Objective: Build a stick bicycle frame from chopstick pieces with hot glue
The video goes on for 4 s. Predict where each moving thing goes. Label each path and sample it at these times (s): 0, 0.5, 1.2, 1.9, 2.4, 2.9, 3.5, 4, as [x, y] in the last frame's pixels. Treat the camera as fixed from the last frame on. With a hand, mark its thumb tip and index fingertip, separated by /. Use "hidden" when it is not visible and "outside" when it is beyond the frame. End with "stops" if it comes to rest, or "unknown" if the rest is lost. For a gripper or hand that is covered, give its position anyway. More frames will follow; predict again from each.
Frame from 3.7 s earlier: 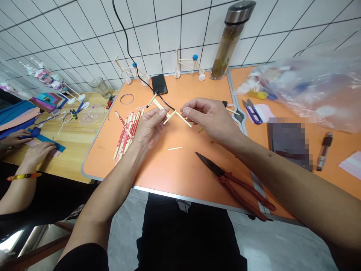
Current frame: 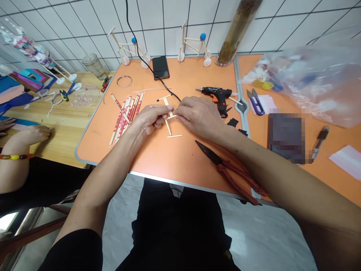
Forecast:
short chopstick piece: [175, 136] [175, 136] [175, 136] [181, 127] [191, 118] [183, 120] [180, 122] [180, 122]
left hand: [179, 107]/[167, 112] [147, 87]/[141, 95] [151, 95]/[148, 97] [160, 104]/[164, 106] [169, 130]/[178, 135] [190, 119]/[187, 128] [163, 106]/[166, 104] [159, 115]/[171, 113]
right hand: [178, 114]/[176, 116] [175, 113]/[175, 117] [180, 117]/[177, 120] [189, 126]/[190, 129] [204, 124]/[196, 123] [191, 129]/[189, 124] [189, 127]/[184, 126] [194, 123]/[187, 120]

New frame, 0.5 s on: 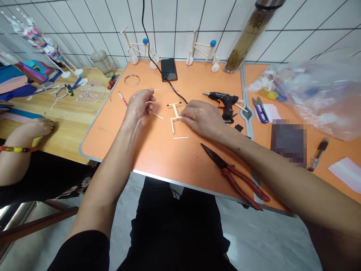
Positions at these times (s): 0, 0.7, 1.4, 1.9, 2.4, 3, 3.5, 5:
short chopstick piece: [180, 138] [180, 138] [187, 129] [198, 121] [192, 122] [187, 124] [187, 124] [184, 119]
left hand: [158, 87]/[151, 94] [161, 95]/[158, 97] [170, 105]/[173, 107] [176, 131]/[184, 136] [199, 122]/[195, 130] [172, 107]/[175, 105] [167, 115]/[179, 115] [166, 124]/[179, 124]
right hand: [183, 115]/[182, 119] [187, 119]/[184, 122] [195, 129]/[196, 132] [211, 128]/[203, 126] [198, 132]/[197, 127] [195, 129]/[190, 128] [201, 126]/[194, 123] [188, 123]/[188, 128]

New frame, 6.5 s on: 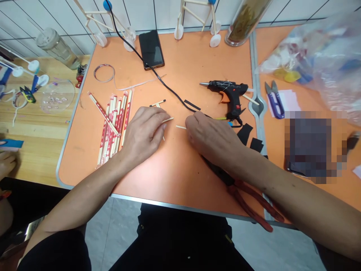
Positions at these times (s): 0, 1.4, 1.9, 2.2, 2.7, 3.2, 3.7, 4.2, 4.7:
short chopstick piece: [181, 127] [176, 125] [172, 126] [170, 130] [170, 130] [179, 126] [178, 125] stops
left hand: [166, 125]/[173, 121] [177, 130]/[175, 138] [180, 123]/[173, 126] [177, 120]/[167, 127] [179, 122]/[169, 129] [167, 116]/[164, 114] [155, 130]/[170, 125] [155, 133]/[169, 132] [154, 132]/[171, 130]
right hand: [195, 129]/[191, 132] [174, 127]/[178, 129] [171, 128]/[175, 133] [174, 134]/[173, 135] [174, 134]/[169, 137] [187, 128]/[185, 133] [185, 126]/[185, 131] [186, 130]/[186, 133] [185, 128]/[183, 134]

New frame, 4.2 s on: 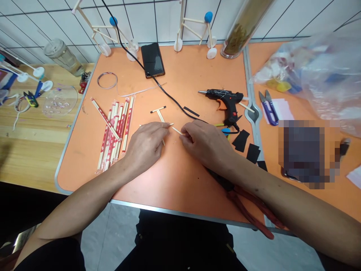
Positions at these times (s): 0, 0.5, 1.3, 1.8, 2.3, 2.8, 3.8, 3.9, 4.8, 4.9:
left hand: [155, 137]/[169, 137] [155, 137]/[171, 135] [154, 133]/[170, 129] stops
right hand: [186, 135]/[185, 138] [185, 133]/[183, 139] [190, 131]/[184, 134] [192, 136]/[179, 141] [188, 137]/[179, 142] [184, 134]/[183, 137] stops

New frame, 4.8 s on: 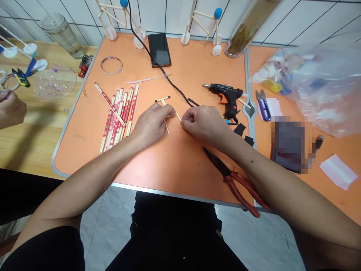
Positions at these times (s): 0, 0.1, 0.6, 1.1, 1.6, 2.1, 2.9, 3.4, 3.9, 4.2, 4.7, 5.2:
left hand: [160, 121]/[174, 117] [161, 121]/[174, 117] [160, 121]/[174, 117] [160, 120]/[174, 117] [160, 120]/[174, 117] [160, 121]/[174, 117] [158, 121]/[173, 117] [154, 115]/[167, 111] [177, 126]/[177, 116] [175, 118]/[172, 114] [201, 154]/[201, 158] [200, 155]/[199, 160]
right hand: [187, 121]/[183, 124] [188, 121]/[185, 125] [189, 121]/[187, 126] [189, 122]/[185, 127] [185, 121]/[183, 124] [182, 119]/[182, 122] [181, 119]/[183, 122] [190, 122]/[191, 125] [201, 129]/[199, 131] [211, 134]/[212, 138] [252, 100]/[250, 102] [231, 102]/[240, 93]

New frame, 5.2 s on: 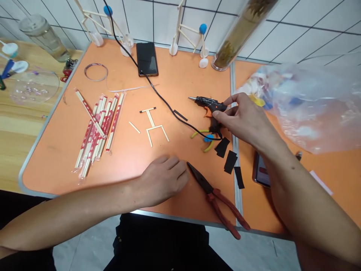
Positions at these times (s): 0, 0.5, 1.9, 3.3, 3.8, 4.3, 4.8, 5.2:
black hot glue gun: [214, 108] [213, 107] [212, 91] [203, 99] [200, 102] [199, 104] [199, 103] [196, 108]
left hand: [183, 171]/[182, 176] [183, 171]/[182, 175] [182, 170]/[185, 165] [181, 169]/[178, 152] [181, 168]/[177, 153] [178, 166]/[175, 151] [178, 165]/[174, 149] [179, 165]/[173, 148]
right hand: [216, 116]/[225, 108] [216, 118]/[223, 109] [206, 107]/[216, 106] [196, 113]/[198, 110] [193, 115]/[199, 114] [192, 115]/[196, 110] [192, 114]/[193, 105] [187, 116]/[186, 106]

